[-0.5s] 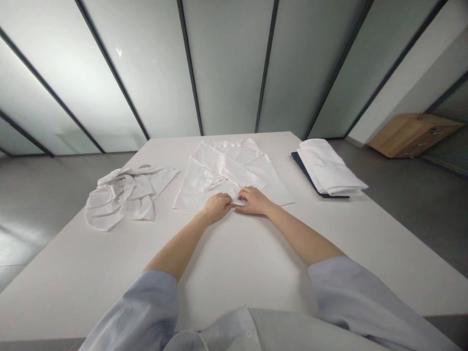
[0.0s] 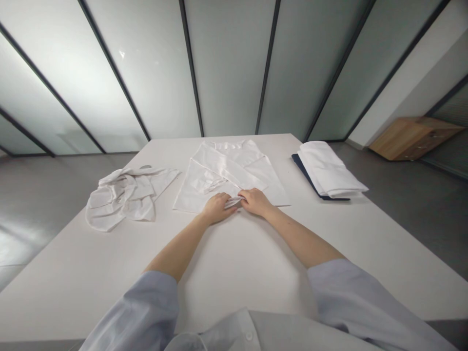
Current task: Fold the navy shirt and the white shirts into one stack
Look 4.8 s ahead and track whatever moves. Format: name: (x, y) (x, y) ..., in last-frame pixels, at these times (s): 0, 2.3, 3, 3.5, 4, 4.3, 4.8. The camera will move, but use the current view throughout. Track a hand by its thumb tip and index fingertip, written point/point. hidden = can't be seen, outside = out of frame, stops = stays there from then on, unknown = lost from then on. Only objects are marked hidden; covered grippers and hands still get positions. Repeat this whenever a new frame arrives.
white shirt: (230, 176) (229, 197) (228, 198) (229, 196) (228, 196) (230, 186) (230, 182)
left hand: (233, 206)/(232, 203) (181, 176)/(182, 177) (225, 180)/(221, 174) (204, 182)/(195, 176) (227, 200)/(216, 193) (227, 189)/(216, 183) (227, 193)/(224, 184)
right hand: (244, 201)/(238, 198) (268, 164)/(269, 169) (228, 179)/(231, 173) (252, 177)/(256, 171) (254, 175)/(255, 172) (238, 182)/(233, 182) (229, 189)/(224, 187)

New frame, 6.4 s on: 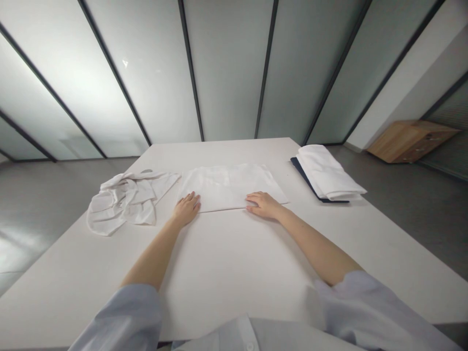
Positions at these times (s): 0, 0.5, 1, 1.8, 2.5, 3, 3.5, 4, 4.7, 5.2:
white shirt: (230, 188) (231, 193) (235, 199) (234, 200) (235, 206) (235, 210) (233, 202) (236, 150) (233, 187) (234, 188)
left hand: (198, 204)/(199, 197) (210, 205)/(211, 200) (220, 213)/(216, 209) (214, 185)/(209, 184) (210, 189)/(205, 178) (211, 197)/(211, 187) (210, 184)/(208, 182) (204, 173)/(206, 165) (207, 203)/(212, 195) (208, 205)/(212, 195)
right hand: (246, 209)/(243, 202) (265, 191)/(262, 185) (254, 197)/(252, 192) (261, 191)/(261, 190) (259, 193)/(257, 181) (261, 197)/(254, 186) (264, 184)/(259, 180) (268, 170)/(262, 164) (264, 200)/(259, 195) (264, 203)/(257, 194)

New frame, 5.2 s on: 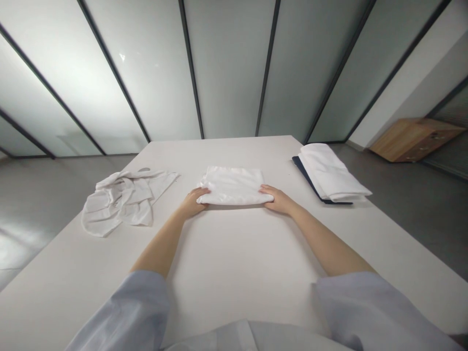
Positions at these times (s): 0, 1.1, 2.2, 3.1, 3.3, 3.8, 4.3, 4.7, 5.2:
white shirt: (233, 187) (232, 185) (233, 192) (229, 192) (227, 191) (247, 190) (243, 194) (250, 193) (281, 186)
left hand: (207, 205)/(210, 194) (206, 193)/(206, 190) (206, 187)/(206, 180) (216, 186)/(211, 181) (204, 185)/(200, 181) (198, 184)/(199, 185) (199, 188)/(199, 185) stops
right hand: (264, 203)/(257, 194) (260, 194)/(257, 192) (260, 183)/(259, 175) (241, 184)/(243, 183) (244, 184)/(246, 184) (260, 186)/(265, 188) (250, 191)/(251, 190) (255, 190)/(255, 189) (284, 179)/(288, 178)

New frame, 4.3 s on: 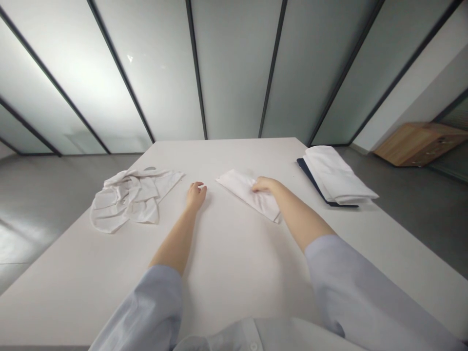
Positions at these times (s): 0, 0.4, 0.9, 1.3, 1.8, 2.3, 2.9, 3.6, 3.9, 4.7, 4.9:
white shirt: (249, 194) (256, 194) (287, 188) (320, 169) (337, 170) (336, 170) (334, 170) (344, 170) stops
left hand: (204, 187)/(204, 185) (205, 188)/(205, 186) (205, 188)/(205, 187) (206, 189)/(206, 188) (206, 191)/(206, 189) (205, 191)/(206, 190) (206, 191)/(206, 189) (212, 194)/(210, 188) stops
right hand: (255, 192)/(256, 190) (260, 190)/(260, 189) (290, 180)/(293, 179) (321, 155)/(328, 157) (345, 159)/(354, 159) (344, 158)/(351, 158) (336, 165)/(336, 164) (257, 195)/(255, 191) stops

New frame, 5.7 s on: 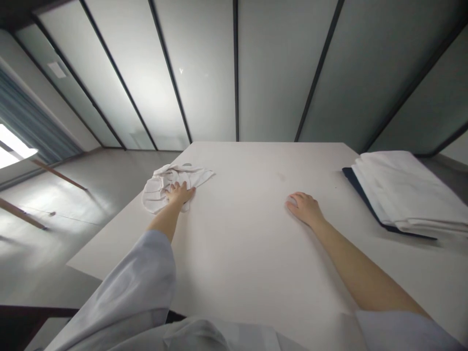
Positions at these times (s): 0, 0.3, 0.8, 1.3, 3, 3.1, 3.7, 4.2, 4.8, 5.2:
white shirt: (173, 184) (195, 181) (260, 191) (257, 186) (261, 186) (259, 186) (268, 182) (263, 183) stops
left hand: (193, 187)/(185, 184) (215, 188)/(208, 182) (265, 210)/(267, 200) (256, 193)/(254, 191) (262, 206)/(256, 193) (260, 205)/(258, 195) (248, 190)/(247, 194) (242, 188)/(243, 179) (253, 196)/(256, 197) (248, 189)/(243, 192)
right hand: (288, 203)/(288, 197) (288, 202)/(288, 197) (287, 202)/(285, 191) (277, 204)/(273, 201) (291, 191)/(292, 183) (272, 196)/(275, 186) (325, 182)/(317, 183) (355, 197)/(365, 188) (312, 204)/(315, 190) (316, 203)/(317, 192)

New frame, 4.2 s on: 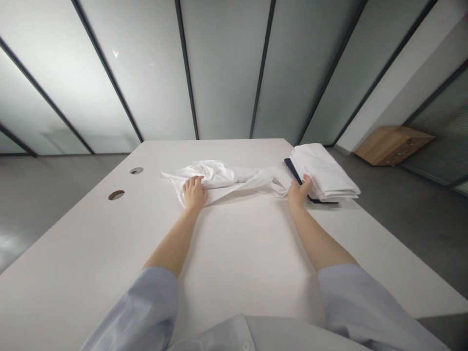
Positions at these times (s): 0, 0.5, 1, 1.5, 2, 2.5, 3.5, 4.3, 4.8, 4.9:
white shirt: (223, 181) (223, 182) (223, 181) (223, 183) (223, 184) (222, 186) (222, 184) (226, 188) (229, 191) (230, 192)
left hand: (204, 188)/(205, 179) (216, 195)/(219, 195) (211, 189)/(206, 192) (217, 200)/(221, 202) (221, 200)/(220, 198) (210, 199)/(215, 195) (205, 193)/(199, 189) (208, 191)/(208, 190) (198, 182)/(184, 172) (198, 182)/(188, 172)
right hand: (294, 182)/(299, 174) (266, 193)/(267, 181) (269, 192)/(269, 182) (262, 195)/(260, 183) (262, 195)/(261, 183) (256, 190)/(251, 187) (264, 193)/(265, 187) (263, 189)/(261, 180) (258, 190)/(259, 187) (259, 192)/(261, 192)

